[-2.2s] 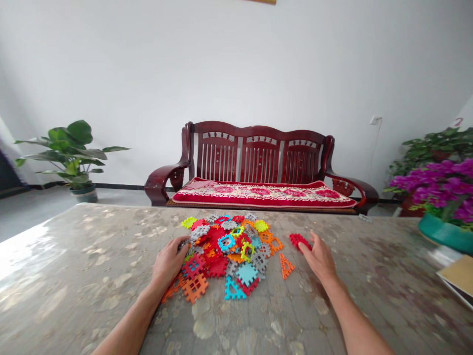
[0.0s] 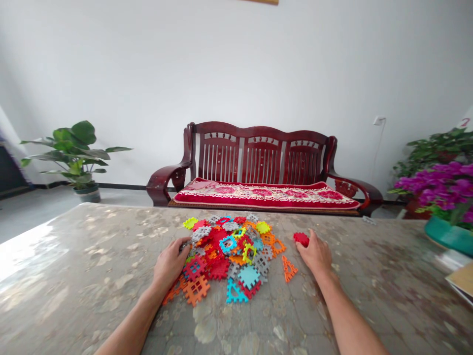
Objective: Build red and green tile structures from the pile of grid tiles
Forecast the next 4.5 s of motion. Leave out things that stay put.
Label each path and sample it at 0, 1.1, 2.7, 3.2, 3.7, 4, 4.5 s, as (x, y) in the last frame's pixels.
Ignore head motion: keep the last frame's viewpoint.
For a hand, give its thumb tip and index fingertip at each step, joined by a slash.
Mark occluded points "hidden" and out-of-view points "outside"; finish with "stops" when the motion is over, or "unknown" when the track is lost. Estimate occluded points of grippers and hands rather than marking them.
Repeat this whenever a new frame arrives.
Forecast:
red square grid tile: hidden hidden (293, 254) (293, 251) (301, 239) stops
right hand: (300, 241)/(311, 230) (265, 246)/(251, 231) (298, 243)/(293, 237) (299, 257)/(292, 249) unknown

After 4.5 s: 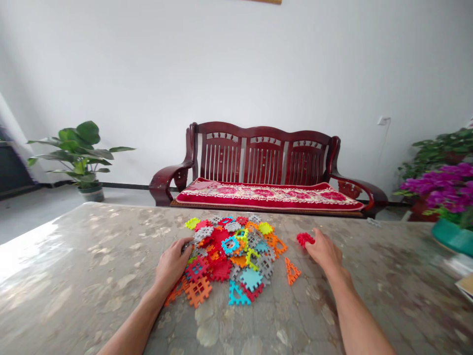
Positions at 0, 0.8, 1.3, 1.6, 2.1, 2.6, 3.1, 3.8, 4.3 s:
orange triangle tile: (291, 271) (292, 274) (282, 243) stops
right hand: (308, 241)/(313, 230) (292, 272)/(291, 269) (288, 232)/(286, 230) (291, 241)/(285, 240) (291, 241)/(285, 237) (292, 238)/(287, 233) (291, 236)/(287, 231) (290, 237)/(287, 232) (285, 243)/(282, 239)

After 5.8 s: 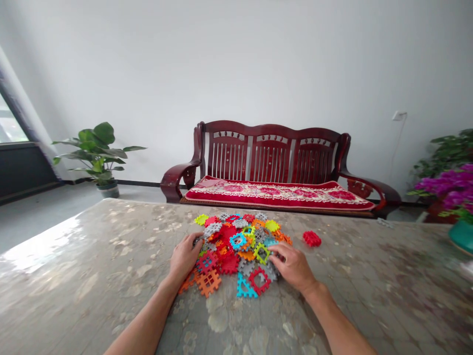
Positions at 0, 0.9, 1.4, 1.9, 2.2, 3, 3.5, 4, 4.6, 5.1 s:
red square frame tile: (259, 281) (291, 242) (299, 253) (308, 234) (315, 231) (312, 235) stops
right hand: (272, 257)/(267, 252) (298, 251)/(289, 232) (297, 258)/(298, 240) (307, 240)/(311, 227) (314, 231)/(321, 220) (309, 235)/(318, 227) (308, 237)/(321, 230) (311, 240)/(322, 231) (308, 238)/(322, 230) (269, 245)/(264, 235)

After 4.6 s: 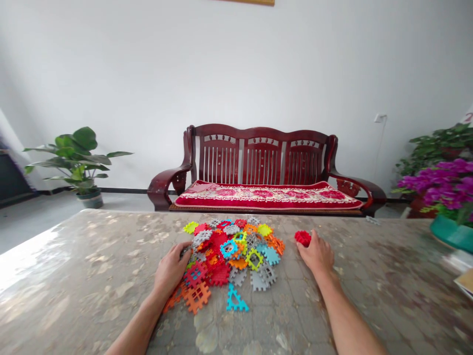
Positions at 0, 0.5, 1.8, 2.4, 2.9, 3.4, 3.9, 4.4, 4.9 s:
red square frame tile: hidden hidden (291, 253) (291, 255) (304, 235) stops
right hand: (301, 241)/(314, 232) (261, 251)/(256, 241) (298, 245)/(292, 243) (291, 260)/(290, 246) (303, 239)/(311, 228) (303, 236)/(313, 228) (299, 240)/(316, 228) stops

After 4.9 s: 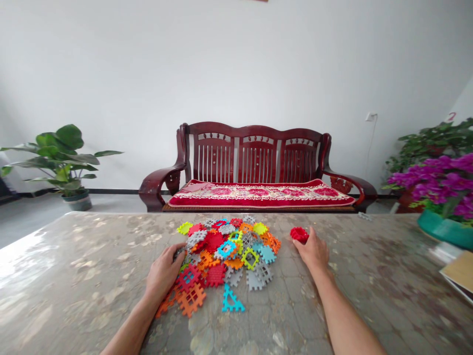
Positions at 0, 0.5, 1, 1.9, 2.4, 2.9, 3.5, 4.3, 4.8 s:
left hand: (183, 250)/(186, 246) (183, 251)/(187, 245) (185, 250)/(187, 244) (197, 251)/(195, 237) (202, 229)/(199, 221) (211, 227)/(213, 228) (259, 220)/(255, 220) unknown
right hand: (296, 238)/(311, 228) (299, 236)/(311, 226) (297, 237)/(298, 227) (263, 245)/(262, 239) (268, 240)/(267, 234) (269, 239)/(265, 236) (272, 237)/(270, 229) stops

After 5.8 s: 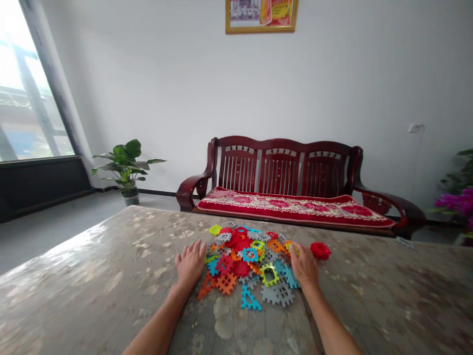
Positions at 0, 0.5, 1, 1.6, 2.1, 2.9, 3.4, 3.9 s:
left hand: (204, 246)/(201, 240) (208, 247)/(207, 243) (209, 247)/(207, 242) (209, 248)/(207, 242) (210, 246)/(209, 242) (212, 241)/(215, 238) stops
right hand: (292, 247)/(290, 244) (291, 247)/(289, 246) (288, 247)/(289, 245) (289, 247)/(289, 244) (290, 249)/(289, 244) (279, 238)/(278, 232) (273, 237)/(273, 234) (269, 235)/(269, 230)

